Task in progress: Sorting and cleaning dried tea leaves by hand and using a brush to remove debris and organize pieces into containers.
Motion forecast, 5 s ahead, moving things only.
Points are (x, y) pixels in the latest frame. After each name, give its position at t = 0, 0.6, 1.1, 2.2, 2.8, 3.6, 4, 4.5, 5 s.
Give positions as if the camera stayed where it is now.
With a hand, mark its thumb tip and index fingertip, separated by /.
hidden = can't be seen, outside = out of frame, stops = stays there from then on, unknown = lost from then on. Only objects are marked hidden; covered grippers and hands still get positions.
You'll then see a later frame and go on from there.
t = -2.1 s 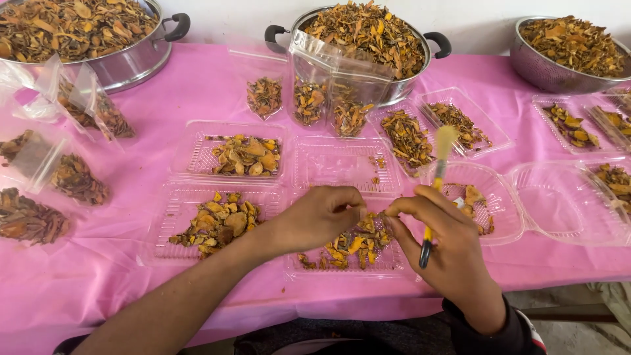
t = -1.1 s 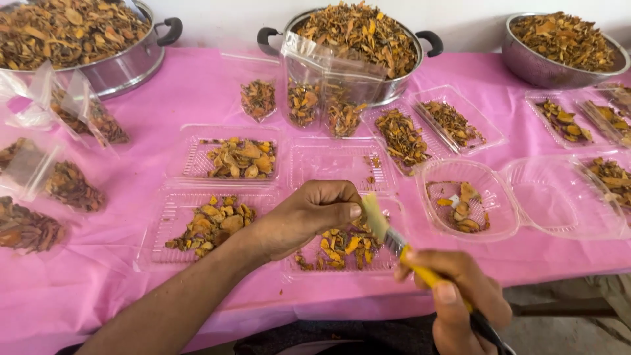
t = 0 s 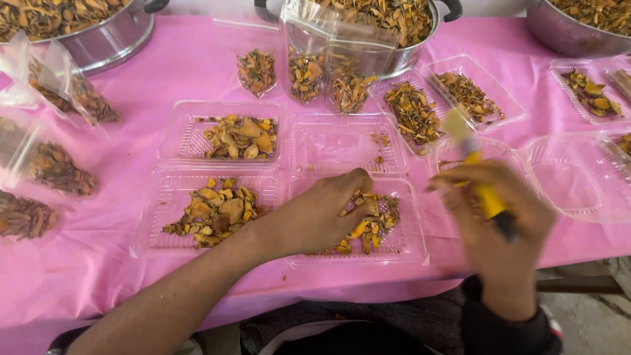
yellow-handled paintbrush: (478, 175) (444, 192) (396, 187) (432, 264) (461, 219) (430, 250) (441, 241) (402, 210) (400, 187)
broad yellow-tan dried slice: hidden hidden (370, 206) (378, 185) (371, 182) (365, 191) (363, 190) (366, 191) (373, 193)
left hand: (369, 205)/(367, 208) (369, 212)/(354, 226) (365, 212)/(354, 221) (372, 189)/(362, 201) (365, 182)/(341, 194) (359, 185)/(343, 198) (358, 187)/(341, 199) (357, 186)/(345, 200) (364, 190)/(357, 201)
right hand: (435, 185)/(443, 178) (417, 207)/(415, 199) (380, 220)/(381, 213) (458, 283)/(435, 252) (475, 228)/(456, 218) (471, 283)/(448, 246) (478, 255)/(440, 239) (389, 233)/(384, 210) (388, 188)/(386, 181)

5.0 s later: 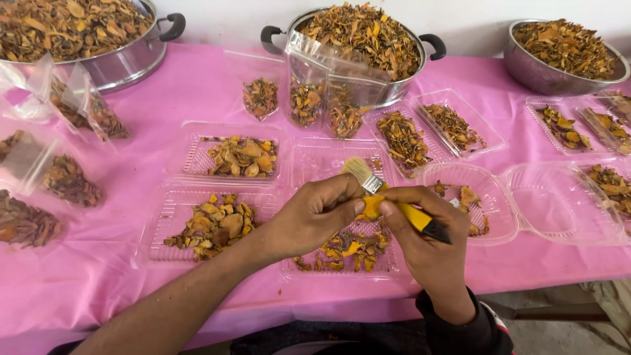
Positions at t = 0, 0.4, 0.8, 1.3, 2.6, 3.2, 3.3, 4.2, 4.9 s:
yellow-handled paintbrush: (396, 201) (423, 271) (438, 236) (429, 257) (411, 198) (494, 194) (477, 207) (453, 246) (397, 200)
broad yellow-tan dried slice: (372, 206) (365, 194) (365, 198) (366, 199) (377, 202) hidden hidden hidden hidden
left hand: (363, 203)/(356, 214) (358, 195)/(348, 208) (355, 197)/(345, 210) (359, 200)/(343, 211) (366, 207)/(350, 216) (350, 243)/(341, 250) (354, 239)/(343, 246) (364, 210)/(357, 221) (364, 203)/(362, 217)
right hand: (386, 202)/(383, 196) (427, 285)/(413, 253) (449, 247)/(445, 223) (435, 263)/(423, 237) (390, 213)/(396, 196) (471, 197)/(472, 195) (463, 211)/(460, 212) (479, 263)/(454, 252) (377, 222)/(376, 212)

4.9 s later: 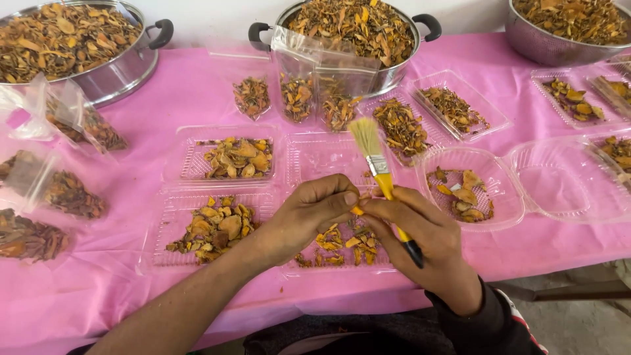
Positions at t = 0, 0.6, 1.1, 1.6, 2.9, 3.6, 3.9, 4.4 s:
yellow-handled paintbrush: (387, 192) (400, 178) (456, 208) (441, 197) (515, 196) (428, 121) (408, 166) (416, 120)
narrow orange dried slice: (358, 208) (372, 184) (349, 170) (351, 176) (354, 183) (330, 147) (322, 144) (339, 160)
left hand: (355, 197)/(354, 211) (362, 194)/(363, 200) (339, 188)/(330, 190) (341, 190)/(332, 192) (342, 195)/(342, 197) (320, 155)/(323, 157) (316, 152)/(317, 157) (329, 168)/(333, 169)
right hand: (369, 216)/(367, 205) (379, 179)/(376, 177) (489, 227)/(463, 200) (470, 212)/(447, 193) (532, 214)/(510, 184) (440, 121)/(423, 98) (406, 157)/(386, 153) (385, 142)/(365, 131)

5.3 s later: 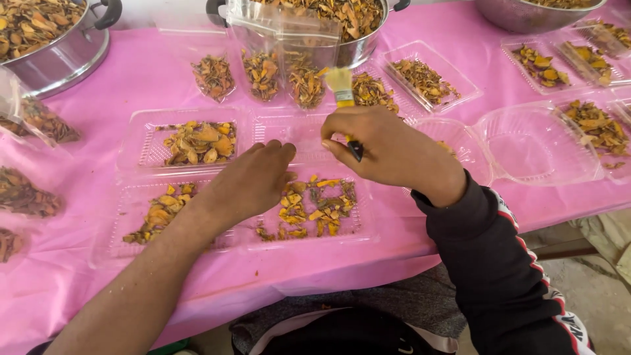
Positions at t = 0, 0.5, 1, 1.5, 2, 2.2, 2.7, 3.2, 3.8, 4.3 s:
yellow-handled paintbrush: (347, 113) (344, 131) (341, 138) (348, 127) (372, 125) (356, 150) (345, 175) (327, 112) (361, 203) (341, 147)
brown dried slice: hidden hidden hidden hidden (288, 122) (287, 120) (293, 124) (310, 145) (295, 129) (313, 153)
left hand: (289, 177)/(290, 165) (294, 189)/(296, 183) (299, 184)/(289, 193) (298, 177)/(292, 181) (282, 116)/(278, 131) (283, 122)/(273, 137) (285, 128)/(283, 136) (303, 139)/(305, 155) (289, 133)/(285, 150) (308, 156)/(299, 168)
right hand: (331, 142)/(326, 143) (327, 121)/(312, 120) (328, 126)/(321, 141) (351, 106)/(332, 125) (403, 108)/(361, 123) (371, 139)/(347, 141) (327, 174)/(331, 171) (312, 142)/(312, 141) (369, 179)/(354, 185) (332, 166)/(326, 143)

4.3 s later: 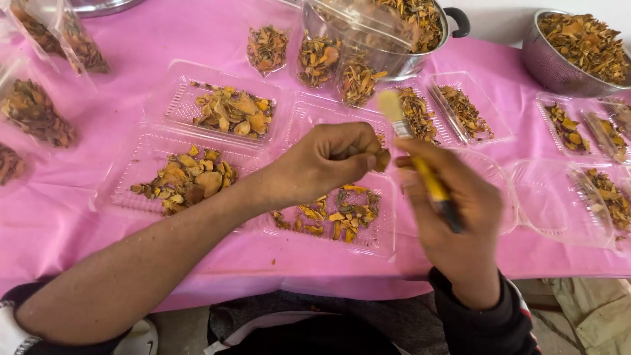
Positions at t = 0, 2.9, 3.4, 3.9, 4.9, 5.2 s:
yellow-handled paintbrush: (418, 161) hidden (485, 239) (471, 208) (456, 239) (407, 173)
small yellow dried piece: hidden hidden hidden (353, 197) (367, 153) (380, 182)
left hand: (374, 161)/(364, 171) (325, 203)/(339, 200) (295, 191)/(302, 202) (353, 203)/(347, 200) (365, 160)/(359, 164) (377, 190)/(369, 192)

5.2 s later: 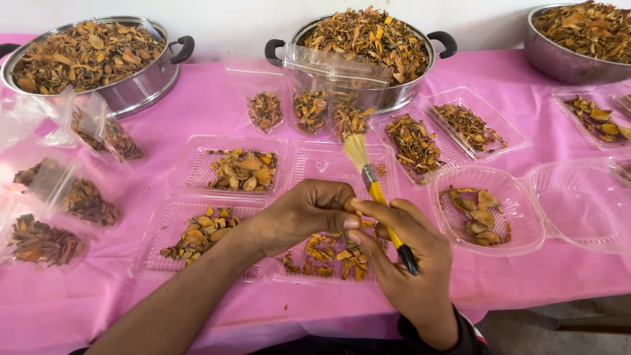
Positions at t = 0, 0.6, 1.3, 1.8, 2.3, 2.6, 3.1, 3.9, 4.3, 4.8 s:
yellow-handled paintbrush: (380, 202) (385, 205) (436, 230) (445, 218) (489, 200) (529, 193) (430, 220) (402, 216) (394, 215) (422, 242)
small yellow dried piece: (358, 214) (358, 218) (355, 194) (361, 192) hidden hidden hidden hidden hidden hidden
small brown dried piece: hidden hidden hidden hidden hidden hidden hidden (375, 231) (374, 231) (351, 180)
left hand: (357, 221)/(352, 224) (356, 227)/(350, 231) (347, 202)/(341, 207) (350, 207)/(343, 211) (361, 225)/(363, 214) (357, 241)/(348, 245) (360, 252)/(359, 250) (367, 232)/(371, 238) (366, 238)/(369, 247) (347, 186)/(351, 196)
right hand: (358, 229)/(364, 202) (358, 224)/(360, 213) (477, 260)/(442, 232) (465, 232)/(437, 214) (453, 205)/(464, 202) (490, 190)/(498, 191) (421, 233)/(418, 235) (384, 225)/(386, 225) (381, 223)/(383, 226) (454, 245)/(428, 224)

